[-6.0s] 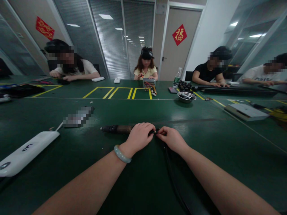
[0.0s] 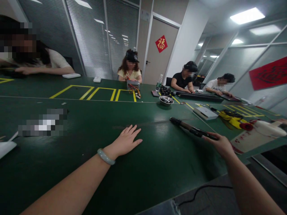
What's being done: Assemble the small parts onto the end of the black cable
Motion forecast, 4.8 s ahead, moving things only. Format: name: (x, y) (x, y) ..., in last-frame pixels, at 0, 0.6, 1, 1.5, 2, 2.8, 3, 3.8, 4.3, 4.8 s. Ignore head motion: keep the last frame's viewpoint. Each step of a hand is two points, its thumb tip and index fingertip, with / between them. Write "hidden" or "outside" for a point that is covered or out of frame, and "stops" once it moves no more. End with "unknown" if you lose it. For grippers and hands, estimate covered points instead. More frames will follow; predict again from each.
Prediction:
dark electric screwdriver with black cable: (189, 128) (167, 117) (142, 119) (109, 130) (108, 130) (108, 130) (108, 130) stops
left hand: (119, 141)/(119, 129) (118, 141)/(118, 128) (119, 134)/(119, 120) (110, 125)/(113, 122) (113, 135)/(114, 131) stops
right hand: (181, 135)/(182, 134) (153, 126)/(158, 124) (130, 128)/(132, 125) (110, 131)/(111, 124) (128, 148)/(128, 147) (117, 136)/(117, 137) (122, 137)/(122, 137) (120, 138)/(120, 137) stops

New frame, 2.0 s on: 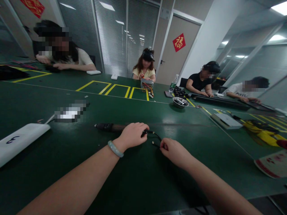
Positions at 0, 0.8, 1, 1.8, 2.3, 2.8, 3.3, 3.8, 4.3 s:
right hand: (140, 150)/(140, 148) (129, 135)/(129, 136) (134, 137)/(134, 137) (132, 138)/(132, 138) stops

